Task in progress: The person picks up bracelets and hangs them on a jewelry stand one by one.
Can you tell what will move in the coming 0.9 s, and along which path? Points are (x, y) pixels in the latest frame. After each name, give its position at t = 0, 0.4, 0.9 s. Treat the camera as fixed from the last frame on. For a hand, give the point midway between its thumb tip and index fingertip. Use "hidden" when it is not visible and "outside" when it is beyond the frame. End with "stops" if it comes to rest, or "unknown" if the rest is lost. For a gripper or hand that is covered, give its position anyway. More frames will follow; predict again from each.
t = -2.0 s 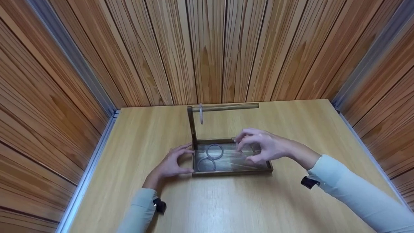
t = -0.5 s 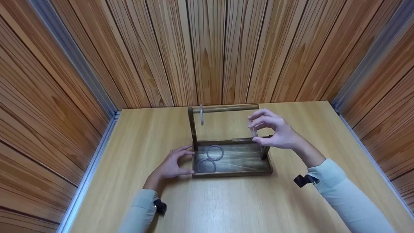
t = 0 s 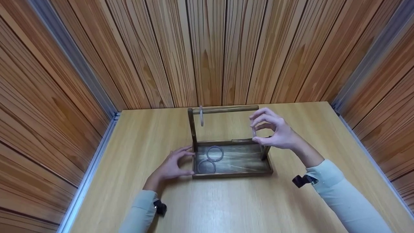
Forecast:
pale translucent bangle bracelet: (254, 130) (259, 127) (264, 120)
right hand: (256, 134) (262, 131) (266, 122)

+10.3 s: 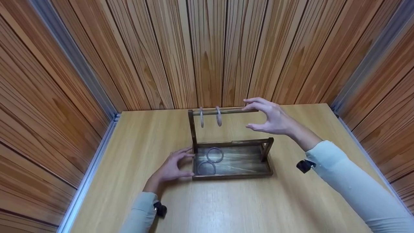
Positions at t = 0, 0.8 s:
right hand: (248, 119) (267, 124)

